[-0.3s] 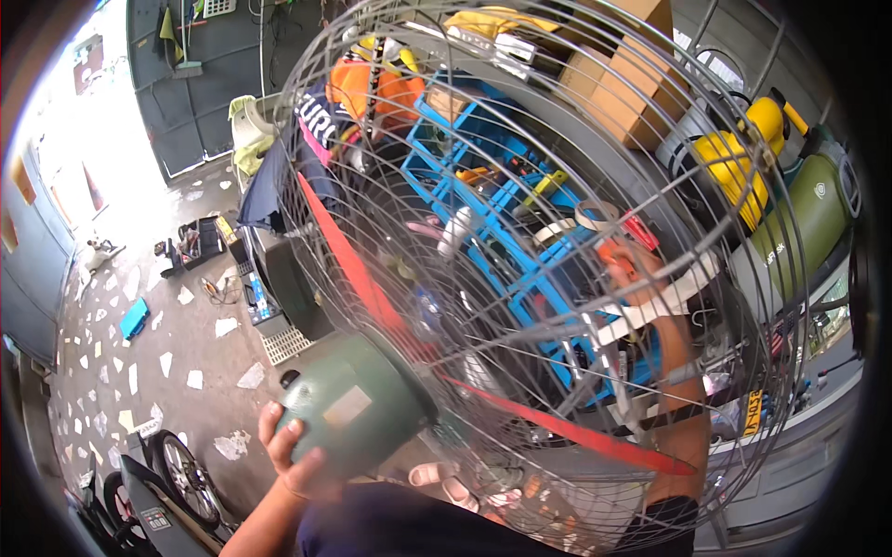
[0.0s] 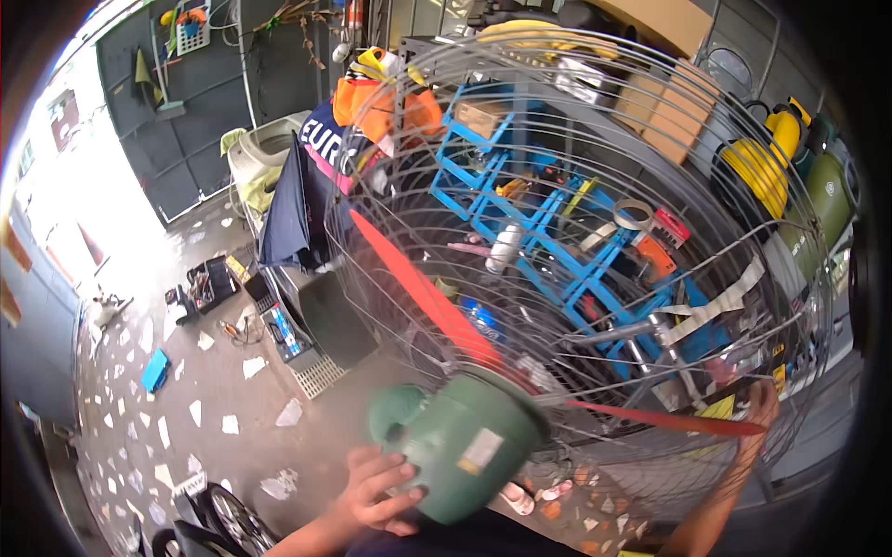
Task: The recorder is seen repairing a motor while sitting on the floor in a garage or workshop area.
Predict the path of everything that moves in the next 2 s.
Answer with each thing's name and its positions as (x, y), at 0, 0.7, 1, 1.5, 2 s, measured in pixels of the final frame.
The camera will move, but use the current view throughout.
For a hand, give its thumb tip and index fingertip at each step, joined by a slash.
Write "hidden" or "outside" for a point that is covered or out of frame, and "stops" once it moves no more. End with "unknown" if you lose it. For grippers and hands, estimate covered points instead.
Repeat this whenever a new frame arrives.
green pedestal fan with red blades: (537, 327) (524, 364) stops
left hand: (418, 529)/(418, 491) (277, 381)/(272, 384) (288, 343)/(283, 352) (344, 289)/(338, 291) (381, 403)/(380, 395)
right hand: (754, 385)/(754, 374) (421, 521)/(423, 515) (404, 476)/(407, 476) (352, 442)/(359, 446) (248, 450)/(251, 453)

